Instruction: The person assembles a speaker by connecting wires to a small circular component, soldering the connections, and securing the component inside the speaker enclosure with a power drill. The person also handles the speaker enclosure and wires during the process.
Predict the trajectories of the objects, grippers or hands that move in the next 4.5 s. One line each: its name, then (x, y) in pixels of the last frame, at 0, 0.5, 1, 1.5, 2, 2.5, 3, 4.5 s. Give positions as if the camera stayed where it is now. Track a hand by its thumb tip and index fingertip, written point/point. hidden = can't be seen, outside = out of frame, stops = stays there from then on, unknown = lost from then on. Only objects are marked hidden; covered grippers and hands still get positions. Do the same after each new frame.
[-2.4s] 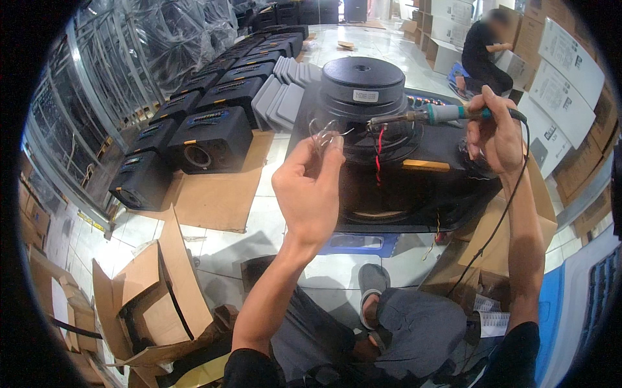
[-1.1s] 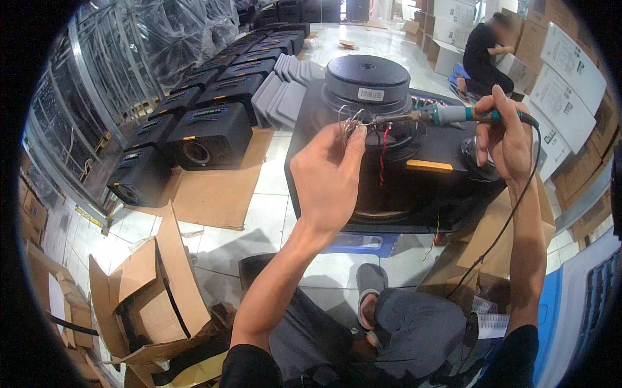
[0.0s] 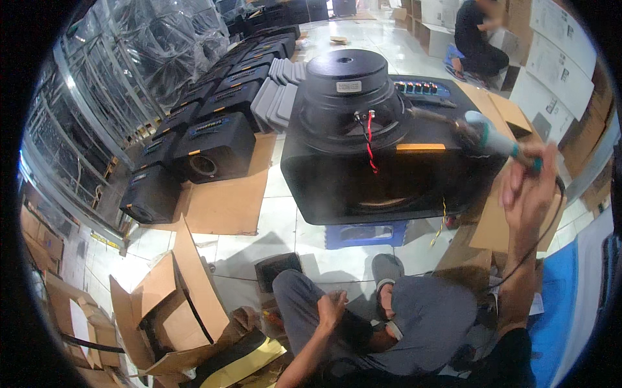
teal and grey soldering iron: (489, 136) (473, 283) (457, 312) (439, 266) (444, 264) stops
coil of solder wire: hidden hidden hidden (334, 295) (340, 297) (344, 297) (341, 284) hidden
left hand: (344, 291)/(342, 294) (336, 296)/(333, 291) (320, 310)/(315, 306) (338, 296)/(333, 293) (346, 298)/(341, 294) (348, 298)/(345, 294) (343, 282)/(342, 281) (370, 161)/(371, 169)
right hand: (552, 151)/(519, 150) (484, 296)/(477, 293) (448, 333)/(454, 322) (437, 287)/(436, 272) (445, 290)/(439, 273) (471, 280)/(471, 261) (446, 313)/(431, 300) (442, 311)/(430, 303)

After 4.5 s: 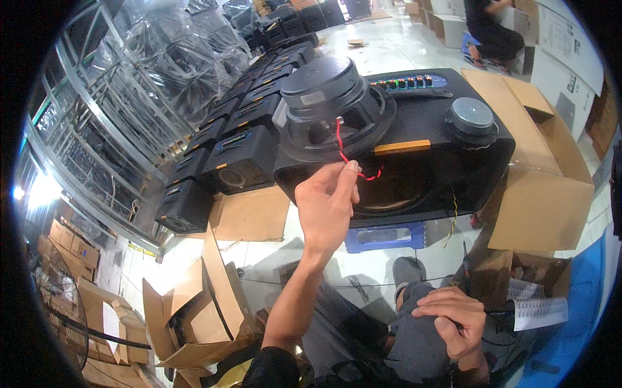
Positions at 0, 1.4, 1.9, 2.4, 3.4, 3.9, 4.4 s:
large black woofer driver: (330, 107) (328, 108) (332, 93) (312, 208) (346, 91) (333, 101) (339, 103)
left hand: (353, 165)/(358, 173) (348, 102)/(337, 62) (353, 146)/(313, 57) (363, 224)/(272, 262) (344, 83)/(323, 22) (342, 78)/(333, 55) (346, 58)/(317, 34)
right hand: (433, 321)/(421, 312) (382, 283)/(383, 264) (397, 238)/(396, 225) (383, 214)/(380, 204) (467, 203)/(466, 187) (461, 124)/(473, 90) (472, 141)/(469, 93)

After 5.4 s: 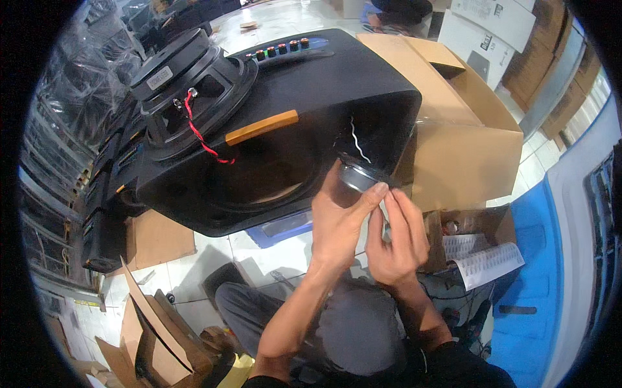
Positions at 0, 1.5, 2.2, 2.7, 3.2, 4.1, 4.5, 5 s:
small round silver and black tweeter: (362, 177) (390, 175) (393, 172) (402, 169) (413, 167) (397, 157) (393, 162) (392, 166)
left hand: (383, 187)/(356, 159) (380, 145)/(377, 159) (375, 148)/(375, 160) (360, 170)/(365, 179) (392, 172)/(397, 174) (347, 176)/(347, 170) (357, 195)/(347, 171) (369, 181)/(371, 166)
right hand: (378, 210)/(390, 193) (380, 205)/(403, 145) (380, 202)/(410, 146) (387, 195)/(416, 142) (410, 180)/(430, 144) (381, 177)/(415, 138) (411, 155)/(403, 146) (430, 158)/(374, 172)

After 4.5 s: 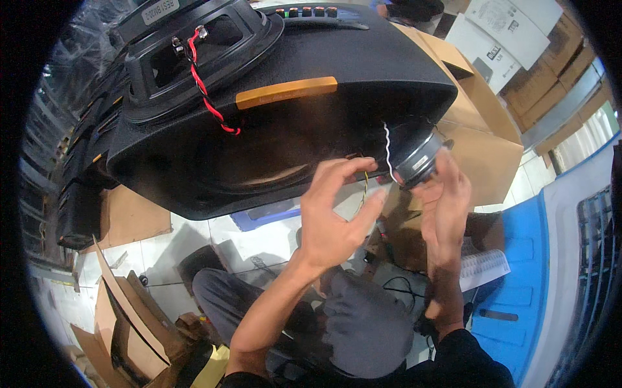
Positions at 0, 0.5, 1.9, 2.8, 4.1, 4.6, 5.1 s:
small round silver and black tweeter: (420, 158) (414, 161) (402, 160) (414, 134) (400, 130) stops
left hand: (373, 188)/(363, 159) (386, 174)/(383, 157) (392, 155)/(417, 165) (322, 143)/(326, 134) (326, 150)/(332, 134) (330, 146)/(332, 131) (329, 151)/(328, 140)
right hand: (438, 153)/(424, 142) (447, 158)/(390, 164) (383, 201)/(428, 123) (387, 159)/(437, 112) (368, 145)/(426, 108) (363, 141)/(429, 112) (368, 145)/(439, 105)

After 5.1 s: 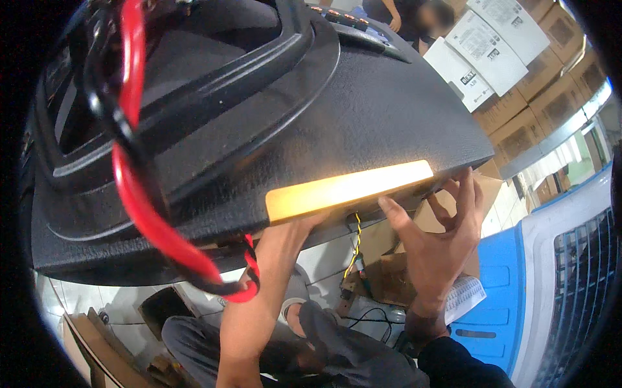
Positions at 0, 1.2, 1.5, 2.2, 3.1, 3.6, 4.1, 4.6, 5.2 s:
small round silver and black tweeter: (423, 189) (437, 189) (437, 187) hidden (420, 185) (407, 190) (391, 180) (389, 170) (396, 166)
left hand: (309, 187)/(307, 172) (306, 192)/(304, 158) (323, 171)/(324, 147) (325, 166)/(325, 149) (318, 156)/(317, 144) (316, 148)/(314, 139) (286, 162)/(290, 154) (369, 176)/(340, 168) (374, 178)/(339, 169)
right hand: (382, 204)/(463, 163) (394, 201)/(466, 171) (395, 199)/(464, 170) (396, 198)/(468, 174) (369, 198)/(464, 169) (364, 198)/(443, 160) (348, 194)/(401, 152) (353, 198)/(413, 151) (418, 158)/(420, 136)

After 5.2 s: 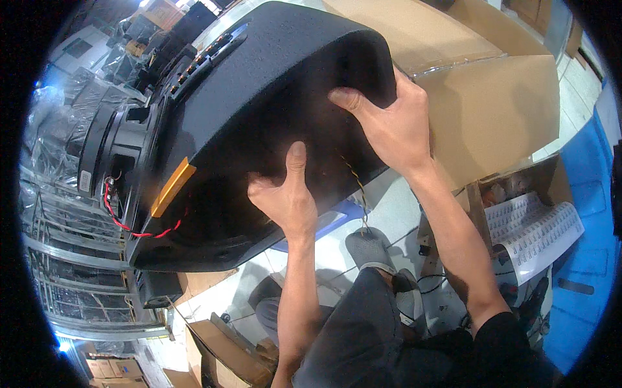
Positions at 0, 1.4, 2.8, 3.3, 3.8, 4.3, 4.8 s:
right hand: (325, 97)/(348, 65) (349, 125)/(369, 93) (315, 142)/(379, 96) (327, 139)/(389, 88) (320, 124)/(360, 43) (324, 122)/(364, 59) (318, 129)/(372, 58)

